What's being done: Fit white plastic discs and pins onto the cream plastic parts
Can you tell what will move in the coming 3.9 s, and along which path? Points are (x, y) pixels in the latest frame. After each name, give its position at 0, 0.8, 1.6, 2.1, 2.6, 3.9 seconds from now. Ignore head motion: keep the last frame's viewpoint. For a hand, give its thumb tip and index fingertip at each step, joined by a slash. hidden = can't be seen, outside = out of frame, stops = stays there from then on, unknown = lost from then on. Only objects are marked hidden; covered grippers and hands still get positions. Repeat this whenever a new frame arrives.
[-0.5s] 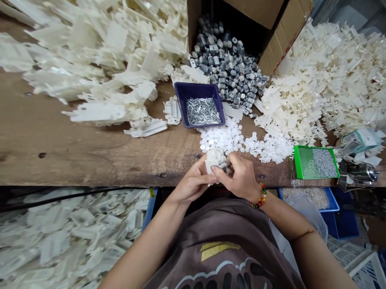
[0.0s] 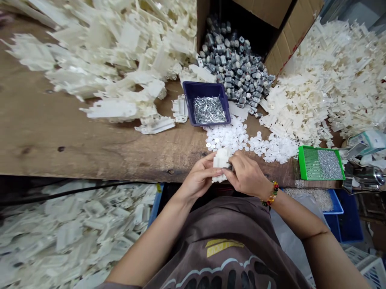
cream plastic base part: hidden hidden (176, 156) (202, 161) (215, 165) (217, 167)
cream plastic base part: (158, 126) (136, 122) (172, 137) stops
small bunch of metal pins: hidden hidden (207, 104) (213, 116) (220, 149) (220, 156)
right hand: (222, 168)/(226, 168) (156, 124)/(153, 121) (207, 107)/(208, 111) (210, 117)/(213, 119) (220, 150)/(221, 154) (223, 155)/(226, 163)

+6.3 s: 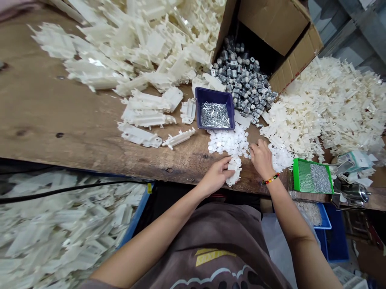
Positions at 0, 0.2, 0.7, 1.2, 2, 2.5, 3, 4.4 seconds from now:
cream plastic base part: (233, 170) (238, 169) (241, 166) (237, 166) (238, 154) (236, 153) (242, 163) (237, 159)
small gray metal cylinder: hidden hidden hidden hidden (246, 139) (244, 152) (246, 162) hidden
white plastic disc: hidden (250, 150) (248, 151) (238, 158) hidden hidden hidden hidden
left hand: (239, 172)/(239, 160) (242, 173)/(244, 159) (245, 168)/(246, 155) (242, 167)/(244, 155) (244, 159)/(242, 147) (245, 157)/(238, 146) (246, 164)/(244, 155) (241, 161)/(240, 146)
right hand: (254, 149)/(250, 150) (252, 150)/(250, 150) (249, 149)/(250, 147) (238, 162)/(235, 164) (249, 139)/(244, 137) (246, 154)/(242, 153) (280, 140)/(278, 142) (238, 171)/(236, 160)

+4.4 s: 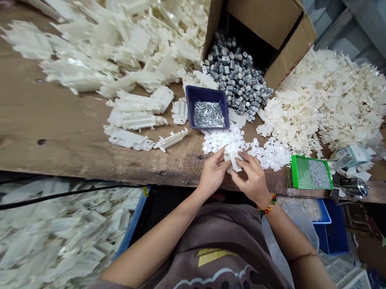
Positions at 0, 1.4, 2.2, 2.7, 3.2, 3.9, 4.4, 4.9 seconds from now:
cream plastic base part: (232, 158) (224, 165) (209, 167) (185, 182) hidden hidden hidden hidden
cream plastic base part: (171, 140) (171, 140) (171, 140) (171, 140) (164, 140) (203, 160) (208, 154) (207, 158)
cream plastic cover piece: (234, 157) (224, 163) (208, 165) (185, 181) hidden hidden hidden hidden
small bunch of metal pins: hidden hidden hidden hidden hidden (209, 113) (207, 132) (211, 145)
left hand: (237, 160)/(235, 145) (232, 176)/(232, 156) (213, 172)/(218, 158) (190, 192)/(196, 168) (83, 242)/(87, 238) (205, 159)/(208, 153) (211, 156)/(210, 148) (212, 158)/(212, 150)
right hand: (234, 171)/(231, 160) (225, 166)/(234, 168) (217, 160)/(221, 164) (197, 170)/(198, 166) (178, 137)/(169, 137) (214, 115)/(212, 116) (207, 130)/(208, 132) (212, 147)/(211, 152)

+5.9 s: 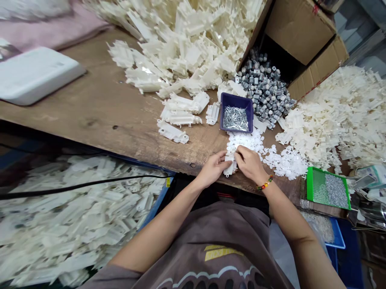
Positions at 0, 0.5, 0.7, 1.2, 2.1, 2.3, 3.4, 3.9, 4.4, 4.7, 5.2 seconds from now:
cream plastic base part: (230, 161) (232, 162) (231, 162) (232, 163) (228, 162) (227, 162) (240, 172) (239, 173) (243, 174) (248, 171) (247, 169)
small bunch of metal pins: (238, 151) (239, 153) (237, 154) (238, 154) (233, 151) (232, 153) (248, 160) (245, 163) hidden hidden hidden
white plastic disc: hidden hidden hidden hidden hidden hidden hidden hidden (264, 154) (256, 154) (248, 158)
left hand: (236, 162)/(236, 154) (236, 161)/(235, 153) (236, 161)/(235, 153) (236, 162)/(235, 154) (232, 162)/(231, 153) (232, 162)/(231, 153) (245, 173)/(244, 163) (244, 173)/(245, 163) (249, 176)/(248, 164) (253, 174)/(253, 159) (250, 171)/(250, 156)
right hand: (237, 153)/(238, 159) (241, 153)/(241, 154) (238, 154)/(239, 157) (238, 155)/(240, 159) (234, 152)/(234, 154) (232, 154)/(232, 156) (249, 162)/(249, 164) (247, 165)/(244, 169) (264, 155)/(261, 154) (257, 159)/(256, 160) (252, 153)/(255, 154)

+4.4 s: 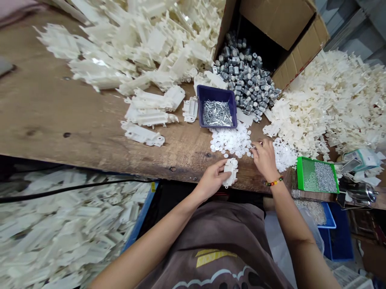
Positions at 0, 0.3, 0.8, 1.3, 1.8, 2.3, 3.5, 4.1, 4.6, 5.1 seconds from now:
cream plastic base part: (230, 172) (236, 168) (233, 166) (237, 160) (232, 153) (241, 160) (236, 166) (232, 167) (230, 170) (231, 166)
cream plastic cover piece: hidden hidden hidden hidden hidden (277, 123) (235, 163) (231, 165) (229, 168) (230, 164)
small gray metal cylinder: hidden hidden hidden (255, 119) (239, 151) (246, 159) hidden hidden (237, 173) (234, 170)
white plastic disc: (252, 149) (242, 149) (234, 154) hidden hidden hidden hidden hidden hidden hidden
left hand: (236, 173)/(235, 161) (240, 170)/(240, 154) (237, 168)/(237, 152) (242, 161)/(242, 150) (240, 155)/(232, 143) (245, 162)/(243, 150) (241, 172)/(241, 152) (237, 175)/(240, 152) (235, 176)/(238, 156) (237, 175)/(237, 155)
right hand: (252, 149)/(249, 148) (243, 154)/(243, 155) (238, 149)/(241, 149) (253, 122)/(250, 121) (240, 158)/(235, 154) (272, 127)/(279, 127) (236, 160)/(241, 159) (238, 160)/(241, 162) (236, 163)/(239, 167) (229, 165)/(239, 167)

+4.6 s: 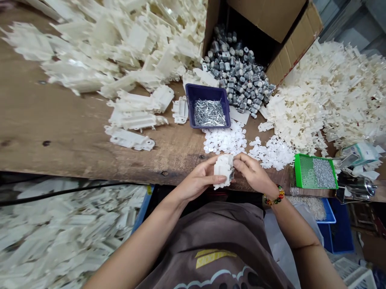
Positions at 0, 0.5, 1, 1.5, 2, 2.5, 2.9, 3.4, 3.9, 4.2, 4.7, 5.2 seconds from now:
cream plastic base part: (223, 171) (225, 167) (218, 166) (215, 167) hidden hidden hidden hidden hidden hidden hidden hidden
cream plastic base part: (130, 139) (130, 139) (130, 139) (130, 139) (114, 132) (189, 181) (210, 162) (208, 160) (208, 152) (212, 151) (212, 161) (215, 164)
cream plastic cover piece: (223, 169) (224, 165) (218, 163) (214, 167) hidden hidden hidden hidden hidden hidden hidden hidden
small gray metal cylinder: (231, 174) (228, 171) (225, 167) (222, 164) hidden hidden hidden hidden hidden hidden hidden hidden
small bunch of metal pins: hidden hidden hidden hidden hidden hidden (212, 111) (217, 126) (213, 150) (216, 149) (221, 146) (220, 151)
left hand: (229, 178)/(232, 156) (231, 176)/(231, 155) (224, 172)/(225, 154) (216, 166)/(223, 165) (74, 238)/(60, 232) (193, 179)/(203, 176) (215, 160)/(215, 153) (211, 156)/(213, 150) (207, 158)/(212, 147) (206, 160)/(212, 147) (216, 159)/(217, 153) (219, 161)/(220, 154)
right hand: (229, 164)/(233, 168) (222, 167)/(234, 167) (224, 166)/(228, 165) (225, 153)/(227, 159) (133, 146)/(132, 138) (199, 137)/(198, 137) (215, 112)/(213, 115) (214, 130)/(219, 133) (213, 150)/(220, 154) (215, 153)/(223, 154) (216, 143)/(224, 149) (220, 149)/(224, 153)

